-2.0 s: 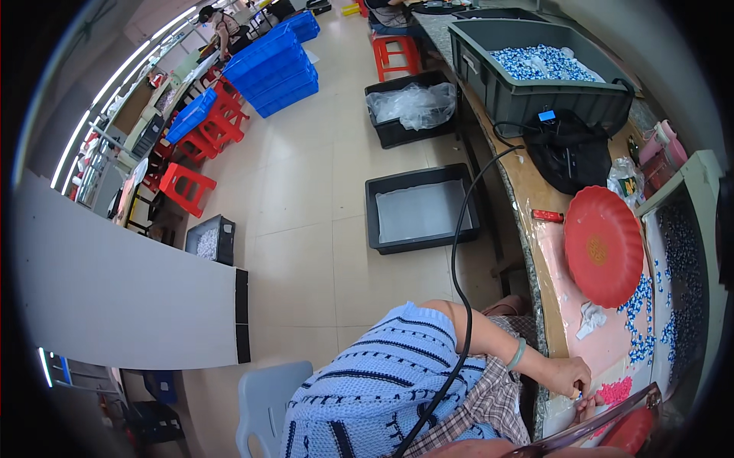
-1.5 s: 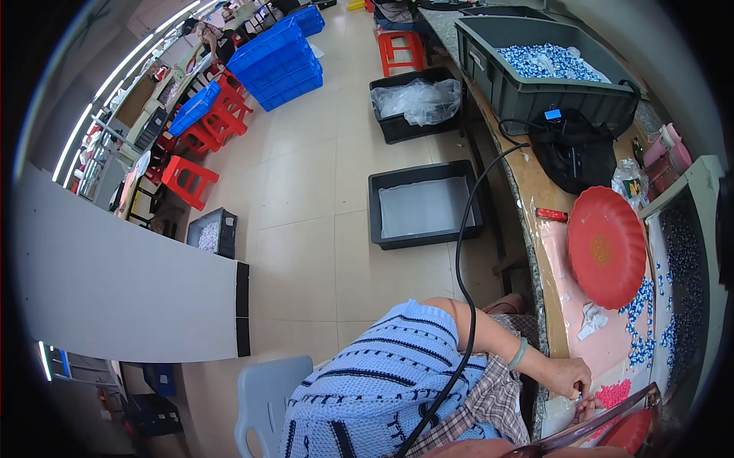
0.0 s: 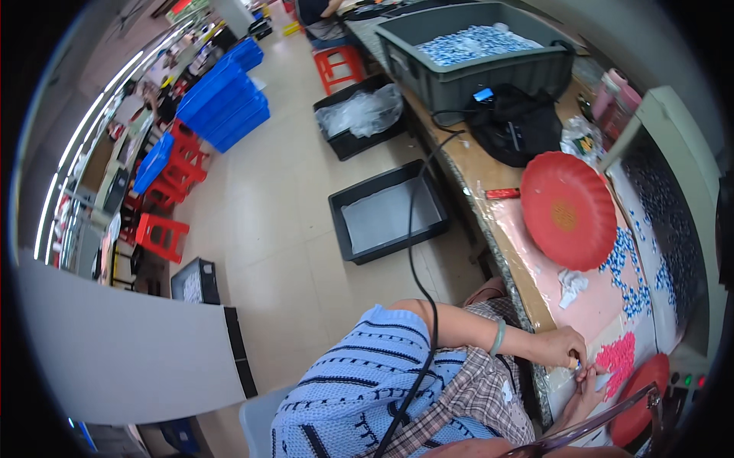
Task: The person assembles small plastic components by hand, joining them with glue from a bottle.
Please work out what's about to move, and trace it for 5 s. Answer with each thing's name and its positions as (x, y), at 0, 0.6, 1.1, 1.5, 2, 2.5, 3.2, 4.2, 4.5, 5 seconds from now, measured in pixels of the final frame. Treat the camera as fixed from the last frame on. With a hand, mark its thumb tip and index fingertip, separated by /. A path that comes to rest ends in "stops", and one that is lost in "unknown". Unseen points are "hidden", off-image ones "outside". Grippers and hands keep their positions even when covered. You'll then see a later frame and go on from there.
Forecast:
blue and white plastic piece: (579, 363) (573, 359) (567, 369) (565, 370) (562, 373) (575, 358) hidden hidden hidden hidden
left hand: (575, 367)/(580, 367) (568, 360)/(576, 355) (563, 368)/(572, 365) (562, 370)/(571, 367) (559, 370)/(568, 369) (574, 358)/(581, 356) (646, 316)/(652, 309) (616, 326)/(620, 321) (616, 325)/(621, 320) (591, 350)/(595, 353)
right hand: (594, 369)/(595, 367) (575, 371)/(579, 373) (566, 377)/(573, 379) (564, 374)/(572, 375) (562, 376)/(575, 374) (575, 381)/(581, 375) (572, 381)/(574, 377) (571, 381)/(573, 377) (573, 381)/(575, 377) (585, 391)/(588, 383)

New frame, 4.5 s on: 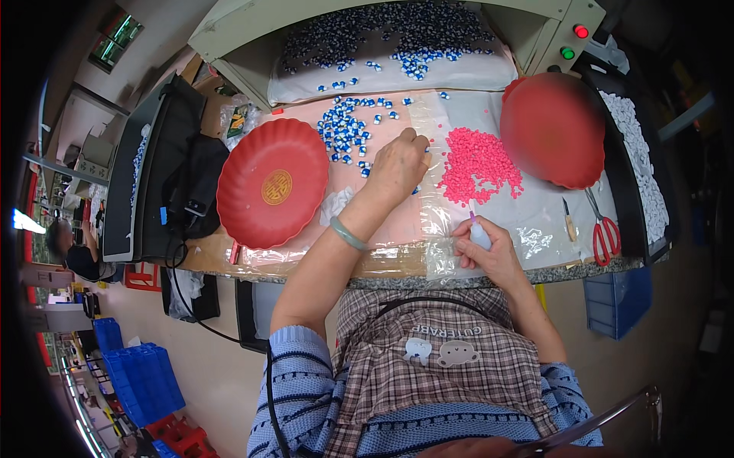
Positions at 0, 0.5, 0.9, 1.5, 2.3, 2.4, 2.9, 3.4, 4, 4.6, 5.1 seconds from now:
small glue bottle with pink nozzle: (479, 235) (482, 231) (502, 225) (498, 248) (492, 250) (491, 250) (490, 247) (514, 216) (476, 209) (470, 209) (487, 211)
blue and white plastic piece: hidden (430, 217) (434, 237) (438, 243) (439, 246) (439, 246) (438, 245) (432, 241) stops
left hand: (427, 155)/(425, 145) (420, 217)/(433, 206) (430, 241)/(436, 227) (435, 254)/(440, 237) unknown
right hand: (459, 241)/(458, 233) (478, 231)/(474, 220) (494, 227)/(502, 206) (497, 248)/(508, 214) (484, 250)/(498, 216) (482, 250)/(496, 216) (481, 247)/(494, 216) (500, 220)/(511, 202) (472, 209)/(474, 198) (466, 209)/(469, 198) (466, 214)/(471, 211)

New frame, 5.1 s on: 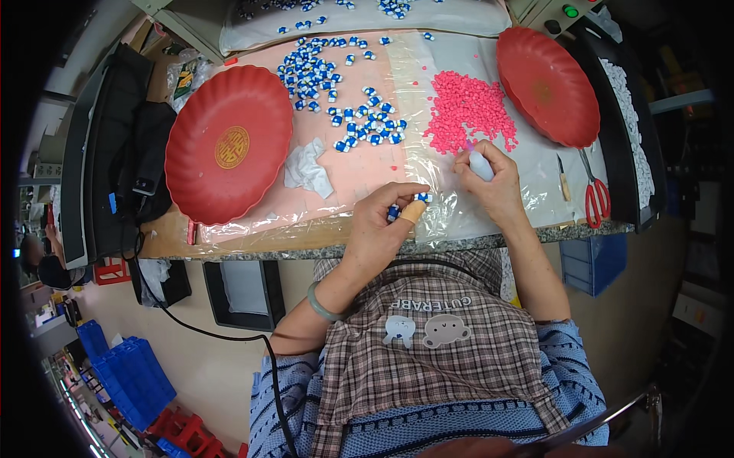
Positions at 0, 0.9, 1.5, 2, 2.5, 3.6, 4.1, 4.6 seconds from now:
small glue bottle with pink nozzle: (481, 165) (402, 170) (447, 195) (446, 209) (448, 206) (459, 205) (463, 200) (463, 194)
blue and white plastic piece: (423, 197) (395, 221) (394, 209) (406, 216) (409, 221) hidden hidden hidden
blue and white plastic piece: hidden hidden hidden hidden hidden hidden (399, 189) (414, 201)
left hand: (415, 209)/(423, 189) (391, 233)/(396, 211) (389, 219)/(394, 199) (404, 221)/(409, 204) (409, 227)/(411, 211) (346, 156)/(336, 150) (391, 191)/(400, 179) (406, 199)/(416, 183)
right hand: (456, 168)/(462, 165) (402, 172)/(397, 159) (415, 203)/(421, 195) (417, 219)/(425, 204) (418, 220)/(424, 196) (430, 213)/(431, 205) (433, 208)/(432, 195) (453, 202)/(453, 179)

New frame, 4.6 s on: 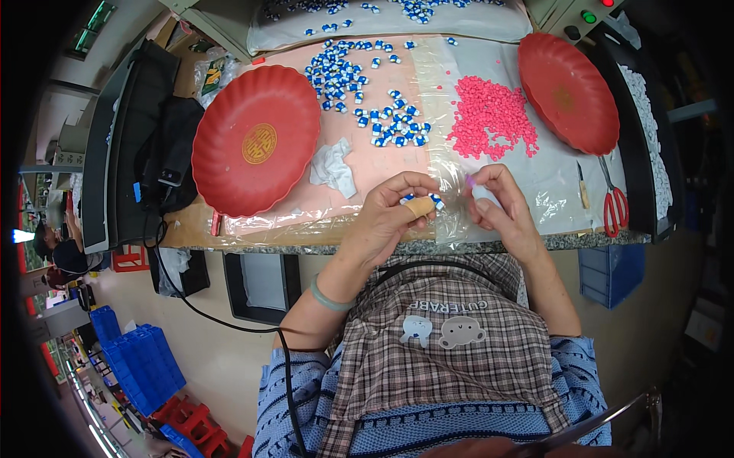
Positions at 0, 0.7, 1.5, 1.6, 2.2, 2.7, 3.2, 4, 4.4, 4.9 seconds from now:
small glue bottle with pink nozzle: (484, 197) (513, 194) (505, 208) (505, 208) (504, 207) (516, 172) (493, 158) (501, 182) (481, 193) (477, 199)
left hand: (428, 200)/(438, 184) (436, 212)/(437, 195) (439, 218)/(438, 201) (438, 217)/(437, 200) (436, 215)/(438, 198) (433, 214)/(436, 196) (439, 212)/(439, 196) (440, 211)/(440, 195) (434, 213)/(439, 193) (439, 216)/(443, 197)
right hand: (474, 204)/(475, 182) (499, 197)/(513, 164) (496, 209)/(513, 166) (495, 209)/(512, 165) (494, 208)/(509, 169) (498, 170)/(507, 156) (489, 159)/(493, 146) (475, 185)/(478, 184) (455, 197)/(457, 195) (450, 204)/(451, 201)

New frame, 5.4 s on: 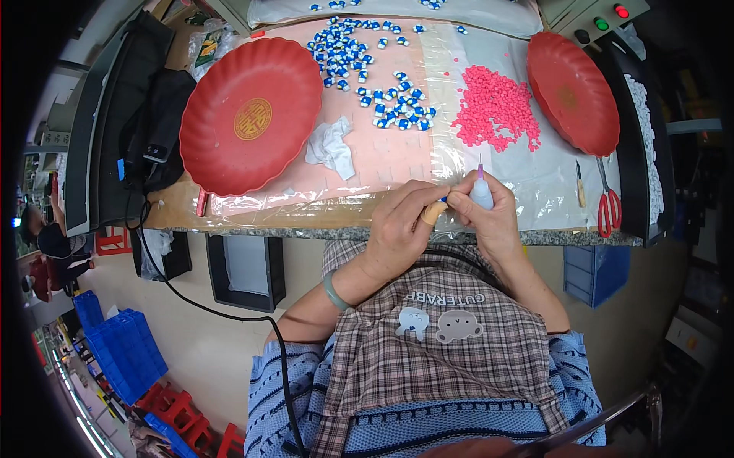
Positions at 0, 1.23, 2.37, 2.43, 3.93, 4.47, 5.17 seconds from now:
small glue bottle with pink nozzle: (482, 192) (493, 180) (490, 175) (490, 177) (518, 195) (510, 198) (506, 200)
left hand: (437, 204)/(444, 188) (392, 133)/(379, 116) (457, 171)/(459, 175) (460, 175)/(462, 176) (438, 196)/(444, 175) stops
right hand: (449, 194)/(455, 191) (469, 181)/(473, 180) (473, 180)/(475, 163) (469, 180)/(475, 164) (521, 195)/(531, 157) (500, 202)/(520, 164) (497, 201)/(516, 165)

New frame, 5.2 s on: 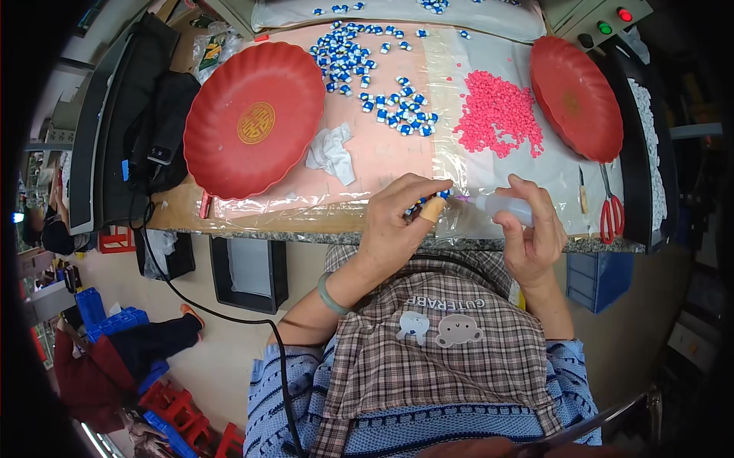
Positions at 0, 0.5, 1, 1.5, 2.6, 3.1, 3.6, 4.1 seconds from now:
small glue bottle with pink nozzle: (507, 208) (541, 169) (518, 164) (509, 159) (477, 201) (483, 195) (504, 187) (516, 185)
right hand: (498, 209)/(518, 174) (531, 172)/(541, 152) (508, 160)/(517, 152) (502, 160)/(509, 151) (456, 206)/(465, 194) (456, 202)/(469, 181) (485, 189)/(478, 181) (497, 185)/(493, 180)

